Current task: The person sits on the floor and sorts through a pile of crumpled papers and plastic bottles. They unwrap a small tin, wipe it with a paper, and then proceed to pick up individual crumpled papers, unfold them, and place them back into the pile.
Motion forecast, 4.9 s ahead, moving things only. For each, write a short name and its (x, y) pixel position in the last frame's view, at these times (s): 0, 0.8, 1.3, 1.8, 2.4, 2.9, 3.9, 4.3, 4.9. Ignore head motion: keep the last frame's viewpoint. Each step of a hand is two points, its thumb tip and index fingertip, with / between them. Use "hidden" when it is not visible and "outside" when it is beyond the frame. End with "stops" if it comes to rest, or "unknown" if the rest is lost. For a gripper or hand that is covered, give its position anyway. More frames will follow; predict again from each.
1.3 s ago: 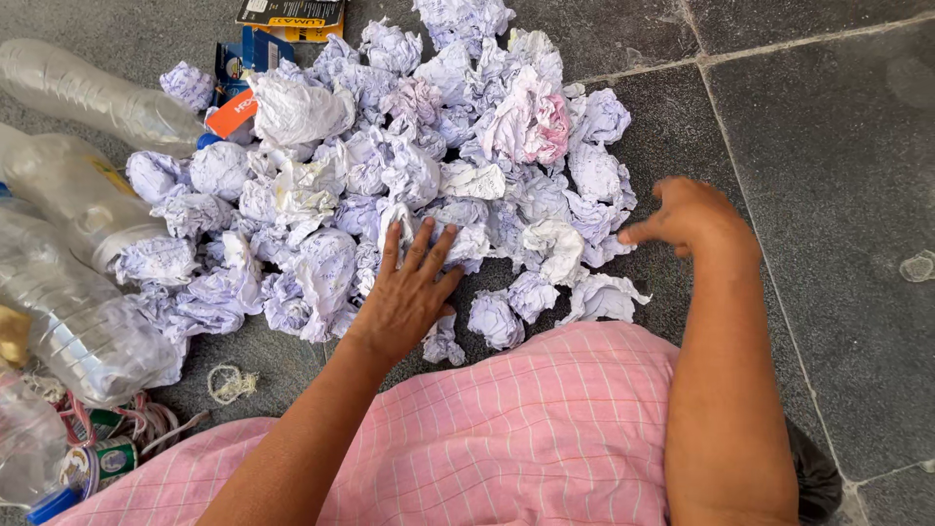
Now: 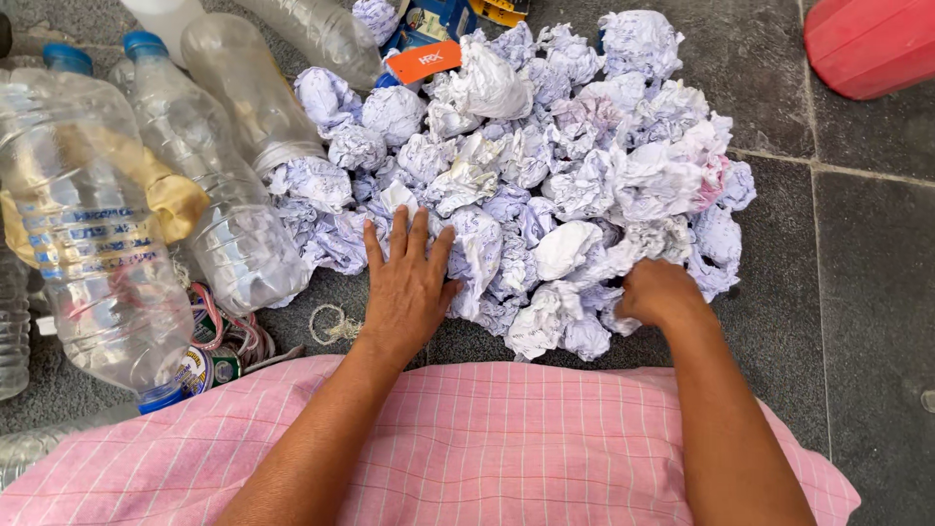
crumpled lavender-white paper ball: hidden (493, 209) (453, 208) (475, 229) (474, 226) (471, 226) (456, 238) (476, 229) (483, 248)
left hand: (459, 282)/(448, 226) (468, 209)/(469, 177) (400, 179)/(406, 170) (476, 229)/(423, 170) (440, 215)/(449, 201) (414, 200)/(422, 192) (458, 235)/(462, 217) (484, 240)/(469, 202) (485, 241)/(486, 228)
right hand: (622, 317)/(635, 302) (530, 214)/(524, 181) (534, 238)/(520, 227) (487, 211)/(495, 188) (480, 224)/(484, 170) (496, 207)/(501, 167) (462, 261)/(457, 209) (507, 227)/(479, 170) (461, 241)/(467, 203)

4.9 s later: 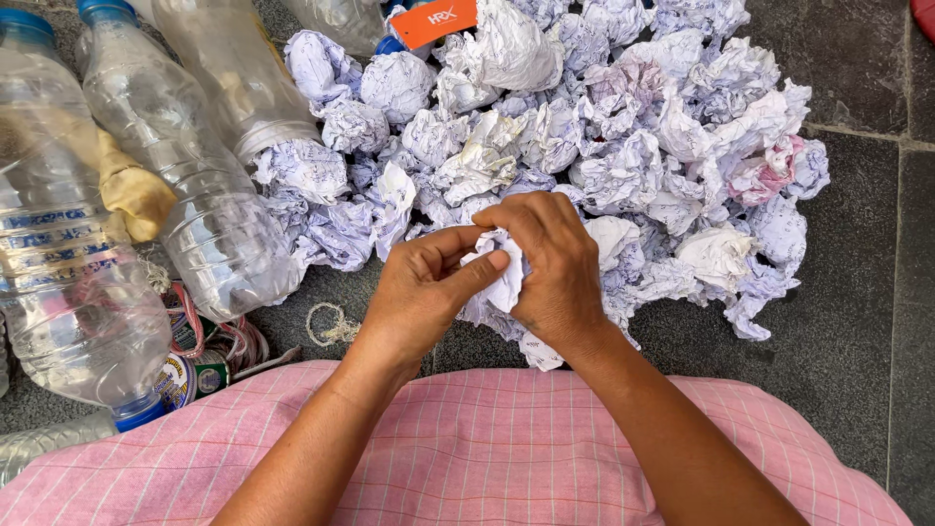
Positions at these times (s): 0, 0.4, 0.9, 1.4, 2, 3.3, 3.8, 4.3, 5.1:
crumpled lavender-white paper ball: (498, 267) (497, 272) (478, 287) (606, 215) (644, 142) (538, 167) (529, 178) (533, 179) hidden
crumpled white paper with yellow marks: (392, 205) (392, 205) (392, 205) (392, 205) (392, 205) (392, 205) (387, 200) (387, 205) (486, 201)
left hand: (500, 261)/(503, 242) (497, 264)/(487, 221) (487, 296)/(479, 213) (408, 210)/(403, 174) (326, 238)/(347, 150) (509, 268)/(483, 248) (415, 202)/(393, 195) (397, 222)/(376, 201) (462, 213)/(455, 178)
right hand: (474, 257)/(480, 215) (455, 288)/(471, 196) (437, 368)/(425, 255) (558, 194)/(570, 194) (677, 152)/(684, 103) (529, 203)/(531, 177) (515, 217)/(516, 194) (521, 214)/(523, 183) (492, 233)/(513, 158)

